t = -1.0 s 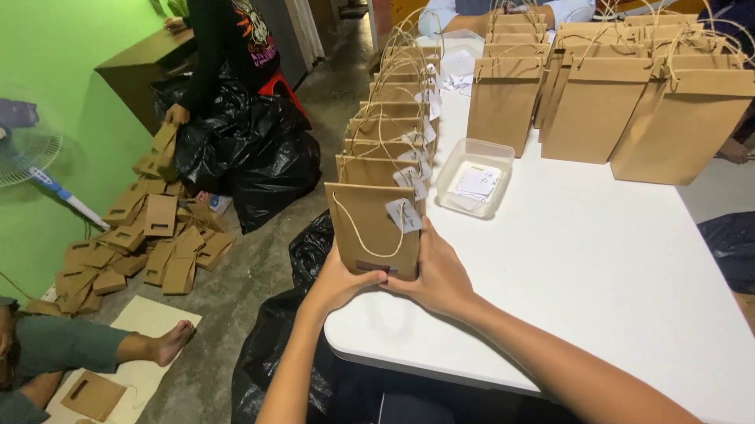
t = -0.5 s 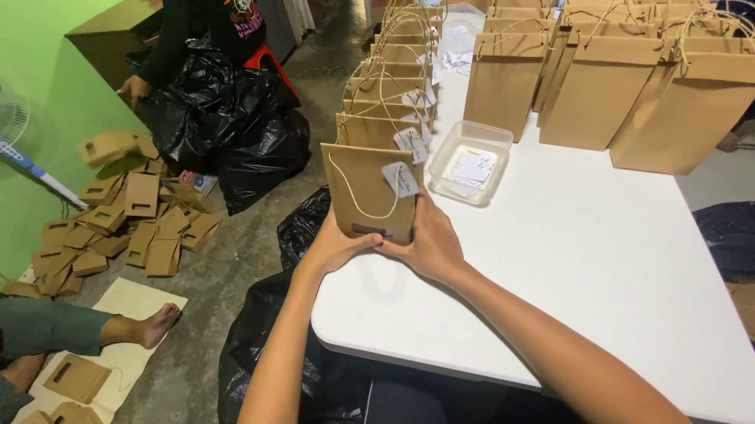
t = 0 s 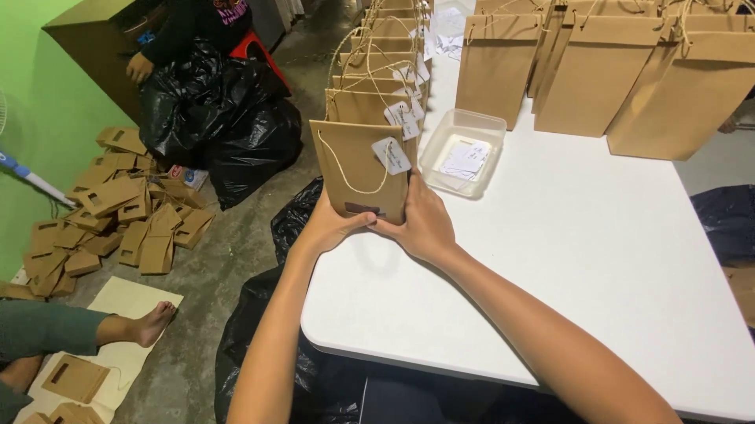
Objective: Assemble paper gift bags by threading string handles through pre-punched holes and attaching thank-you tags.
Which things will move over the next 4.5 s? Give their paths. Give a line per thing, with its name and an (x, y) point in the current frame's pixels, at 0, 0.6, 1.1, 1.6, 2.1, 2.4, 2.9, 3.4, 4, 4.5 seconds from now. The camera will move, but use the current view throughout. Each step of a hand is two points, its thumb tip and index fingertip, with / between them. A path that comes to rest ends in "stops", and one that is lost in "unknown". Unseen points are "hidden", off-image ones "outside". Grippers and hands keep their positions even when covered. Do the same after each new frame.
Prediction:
brown paper gift bag with thank-you tag: (363, 172) (369, 164) (370, 168) (372, 161) (406, 173) stops
untagged brown paper gift bag: (676, 98) (676, 98) (676, 98) (676, 98) (676, 98) (676, 98) (676, 98) (676, 98) (624, 169) (604, 196)
left hand: (386, 219)/(351, 164) (389, 215)/(352, 160) (389, 219)/(344, 156) (391, 214)/(337, 165) (385, 250)/(336, 220) (464, 313)/(441, 263) (642, 293)/(644, 233) (659, 197)/(631, 123) (633, 143)/(607, 123) (606, 142)/(624, 154)
right hand: (364, 219)/(411, 168) (369, 212)/(413, 167) (372, 222)/(416, 172) (417, 237)/(442, 196) (534, 199)/(551, 158) (617, 154)/(726, 144) (709, 130)/outside outside (719, 150)/(663, 168) (658, 147)/(622, 170)

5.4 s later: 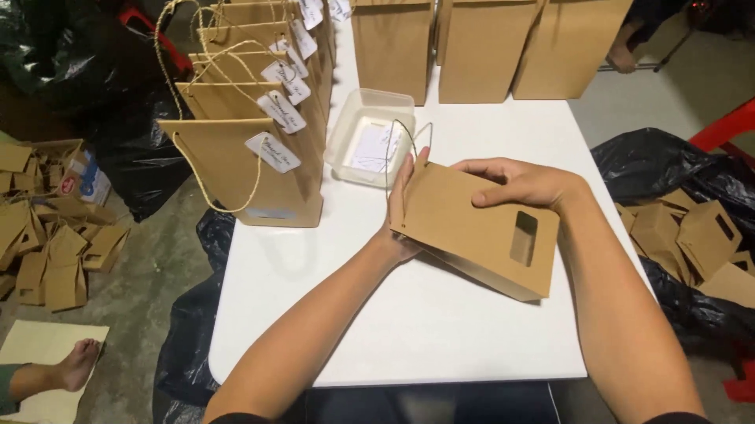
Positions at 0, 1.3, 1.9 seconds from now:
untagged brown paper gift bag: (478, 230) (486, 187) (510, 158)
left hand: (401, 159)/(430, 154) (418, 164)/(413, 160) (395, 151)/(393, 147)
right hand: (476, 208)/(442, 187) (494, 152)/(466, 123) (523, 126)/(507, 111)

